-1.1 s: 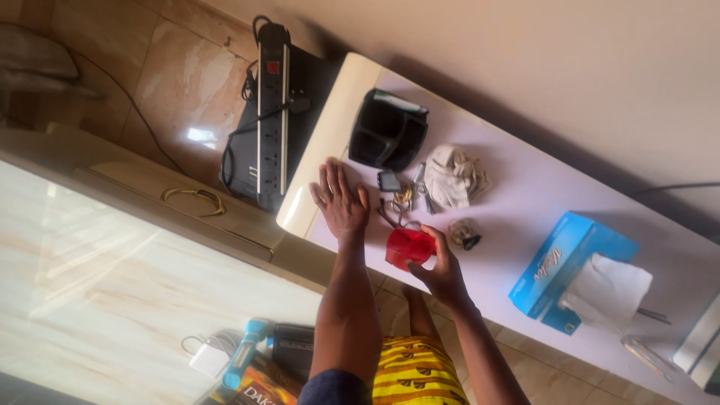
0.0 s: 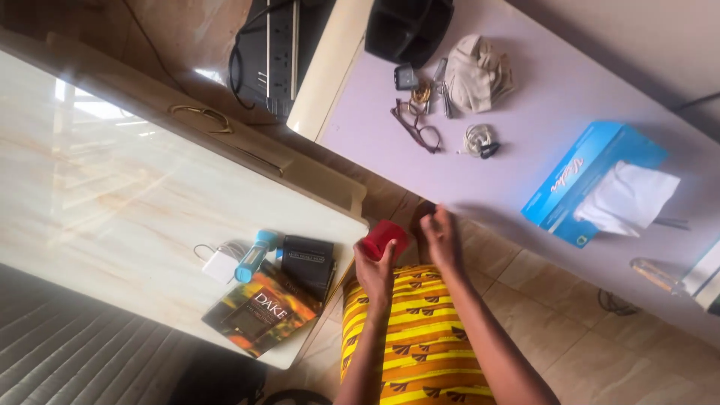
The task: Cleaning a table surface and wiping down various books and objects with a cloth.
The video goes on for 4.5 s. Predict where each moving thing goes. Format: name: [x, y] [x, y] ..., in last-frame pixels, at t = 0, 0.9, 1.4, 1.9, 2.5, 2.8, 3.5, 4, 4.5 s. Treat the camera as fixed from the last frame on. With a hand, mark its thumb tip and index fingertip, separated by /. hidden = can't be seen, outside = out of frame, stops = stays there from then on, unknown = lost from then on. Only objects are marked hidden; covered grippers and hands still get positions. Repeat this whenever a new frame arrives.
red plastic cup: [385, 240] [403, 263] [395, 226] [418, 198] [388, 213] [387, 264] [386, 380] outside outside
beige cloth: [477, 74] [477, 74] [477, 74] [472, 60] [424, 205] [417, 251] outside outside outside
left hand: [393, 241]/[374, 241] [423, 276]/[398, 256] [366, 211]/[386, 207] [384, 182]/[412, 179] [392, 203]/[392, 204] [373, 238]/[393, 240] [362, 366]/[402, 363] outside outside
right hand: [426, 220]/[442, 205] [422, 244]/[408, 244] [440, 160]/[450, 150] [465, 80]/[479, 42] [414, 224]/[430, 189] [406, 260]/[424, 233] outside outside outside

